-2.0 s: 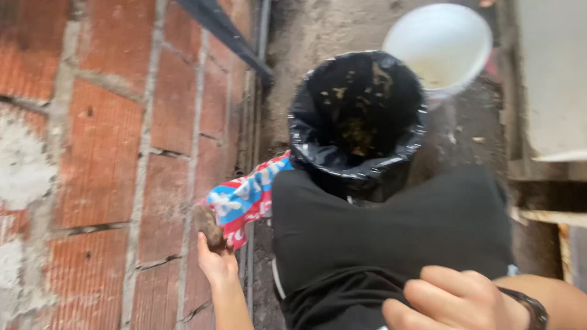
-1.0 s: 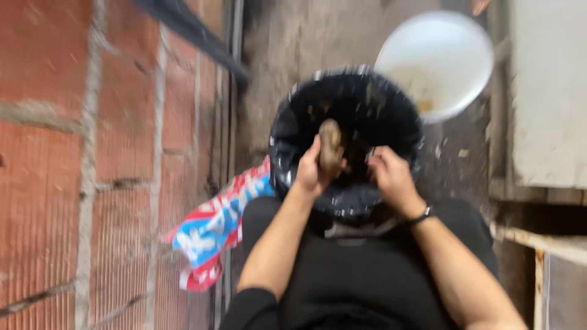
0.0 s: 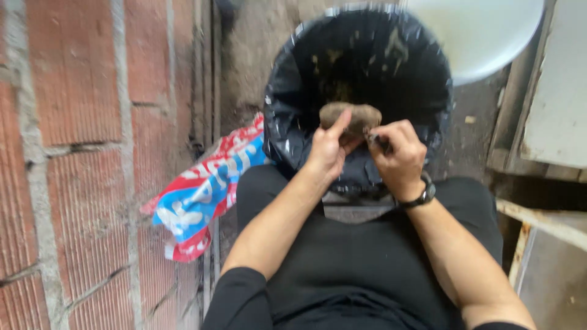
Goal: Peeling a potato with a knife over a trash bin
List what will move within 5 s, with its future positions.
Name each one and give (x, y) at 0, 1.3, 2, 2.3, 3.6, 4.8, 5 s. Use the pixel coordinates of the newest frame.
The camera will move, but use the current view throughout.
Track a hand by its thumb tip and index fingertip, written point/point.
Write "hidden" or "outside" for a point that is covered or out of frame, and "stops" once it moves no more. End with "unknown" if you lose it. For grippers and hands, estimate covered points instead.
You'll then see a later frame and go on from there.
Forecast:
oblong potato: (350, 118) (335, 125) (346, 133) (325, 123) (342, 128) stops
metal peeler knife: (374, 138) (352, 141) (362, 125) (350, 141) (362, 126) (367, 129) (382, 110)
left hand: (347, 110)/(343, 111) (318, 111)/(333, 120) (333, 117)/(343, 127) (309, 110)/(321, 111) (326, 117)/(338, 113) (326, 114)/(340, 114) (324, 109)/(344, 118)
right hand: (370, 135)/(372, 132) (351, 150)/(362, 145) (361, 124)/(368, 125) (351, 142)/(358, 146) (362, 127)/(376, 136) (365, 131)/(373, 135) (385, 110)/(394, 121)

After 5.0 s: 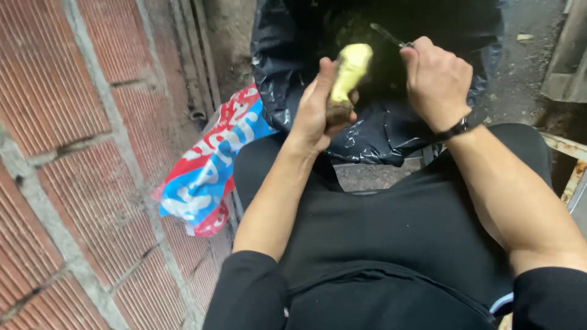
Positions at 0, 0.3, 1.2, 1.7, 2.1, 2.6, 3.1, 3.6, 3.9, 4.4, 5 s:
oblong potato: (347, 82) (339, 74) (336, 86) (330, 80) (324, 82) (322, 80) (326, 87) (322, 75) (330, 85) (336, 88) (336, 82)
metal peeler knife: (404, 45) (357, 96) (358, 63) (354, 86) (346, 84) (369, 61) (348, 82) (375, 59) (354, 78) (373, 63) (377, 66)
left hand: (322, 62)/(352, 66) (317, 61)/(346, 66) (316, 75)/(336, 86) (312, 66)/(332, 74) (307, 71)/(328, 78) (304, 69)/(333, 65) (307, 75)/(322, 80) (302, 63)/(314, 61) (312, 70)/(325, 78) (319, 77)/(336, 70) (320, 72)/(323, 59)
right hand: (407, 45)/(420, 58) (360, 99)/(367, 100) (360, 70)/(376, 77) (357, 89)/(366, 89) (346, 90)/(358, 88) (372, 71)/(371, 65) (347, 90)/(363, 90) (377, 61)/(386, 70) (359, 81)/(372, 85) (375, 65)/(384, 73) (377, 71)/(387, 76)

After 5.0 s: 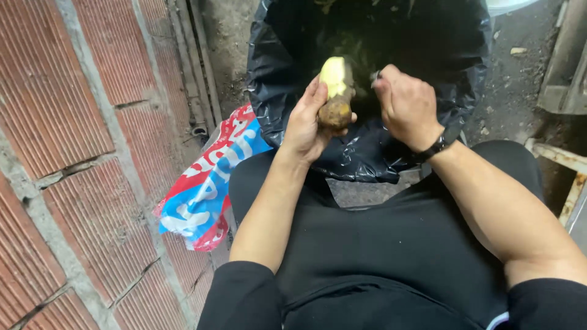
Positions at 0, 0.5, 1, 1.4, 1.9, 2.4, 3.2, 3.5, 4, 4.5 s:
oblong potato: (336, 93) (327, 102) (317, 91) (325, 100) (327, 93) (330, 90) (333, 90) (342, 96) (336, 89) (333, 96)
metal peeler knife: (375, 77) (352, 97) (354, 84) (346, 94) (353, 87) (372, 75) (362, 94) (385, 64) (365, 84) (350, 101)
left hand: (320, 83)/(323, 70) (314, 92)/(315, 82) (303, 82)/(303, 65) (313, 92)/(315, 77) (313, 84)/(323, 69) (308, 78)/(324, 67) (353, 117)/(328, 67) (352, 122)/(340, 76) (318, 82)/(328, 68) (318, 86)/(331, 81)
right hand: (375, 82)/(386, 86) (353, 99)/(368, 103) (352, 89)/(366, 92) (347, 97)/(363, 99) (353, 89)/(372, 97) (372, 80)/(386, 88) (362, 96)/(377, 99) (384, 67)/(404, 74) (363, 96)/(365, 79) (351, 106)/(368, 103)

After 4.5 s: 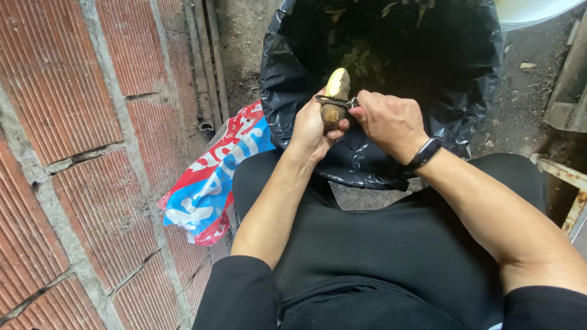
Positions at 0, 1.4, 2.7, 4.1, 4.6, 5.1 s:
metal peeler knife: (351, 104) (354, 103) (378, 100) (377, 104) stops
left hand: (320, 88)/(334, 84) (319, 87)/(332, 98) (317, 80)/(334, 88) (322, 85)/(337, 98) (322, 85)/(338, 98) (318, 87)/(332, 101)
right hand: (352, 109)/(368, 107) (355, 109)/(371, 108) (379, 106)/(385, 94) (376, 111)/(384, 99) stops

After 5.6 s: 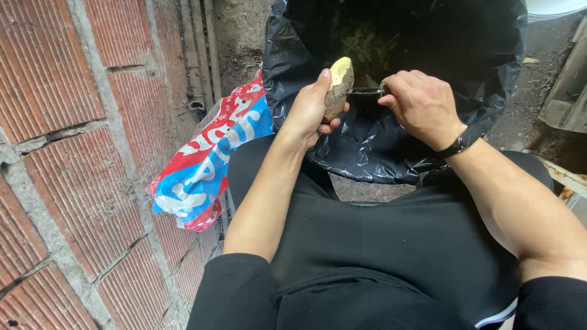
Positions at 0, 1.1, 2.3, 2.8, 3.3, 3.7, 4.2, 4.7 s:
oblong potato: (338, 89) (353, 73) (341, 83) (345, 76) (342, 71) (362, 77) (360, 69) (385, 82)
metal peeler knife: (380, 91) (376, 87) (374, 78) (379, 67) (387, 58) (400, 42) (411, 37) (410, 38)
left hand: (323, 69)/(336, 86) (329, 60)/(356, 69) (323, 66)/(342, 82) (322, 59)/(348, 70) (320, 56)/(343, 72) (328, 55)/(377, 67) (355, 81)/(353, 55) (366, 91)/(375, 68)
right hand: (378, 99)/(387, 85) (379, 99)/(380, 87) (373, 85)/(390, 86) (376, 73)/(390, 76) (388, 62)/(399, 71) (403, 47)/(411, 65) (414, 39)/(410, 62) (413, 42)/(407, 62)

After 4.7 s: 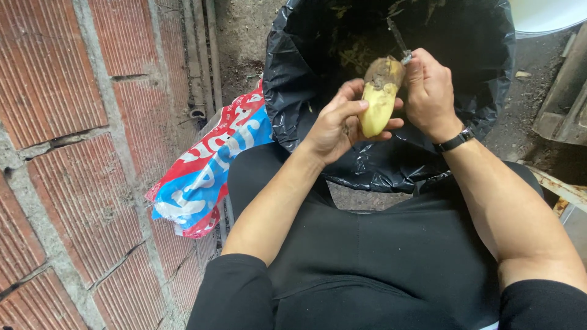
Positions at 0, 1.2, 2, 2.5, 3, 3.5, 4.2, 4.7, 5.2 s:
oblong potato: (382, 95) (349, 104) (358, 105) (358, 105) (354, 101) (349, 103) (346, 102) (349, 96) (359, 104)
metal peeler knife: (406, 55) (368, 92) (400, 73) (379, 78) (377, 113) (392, 73) (370, 94) (374, 106) (390, 72)
left hand: (364, 104)/(373, 82) (362, 123)/(348, 90) (368, 128)/(356, 88) (373, 131)/(359, 93) (370, 125)/(354, 88) (359, 127)/(350, 87) (357, 123)/(342, 82) (358, 121)/(347, 70) (366, 123)/(363, 80)
right hand: (408, 59)/(404, 77) (371, 97)/(384, 94) (403, 77)/(417, 83) (377, 84)/(394, 88) (375, 122)/(389, 117) (393, 79)/(399, 81) (373, 102)/(379, 101) (372, 111)/(387, 110) (390, 77)/(405, 82)

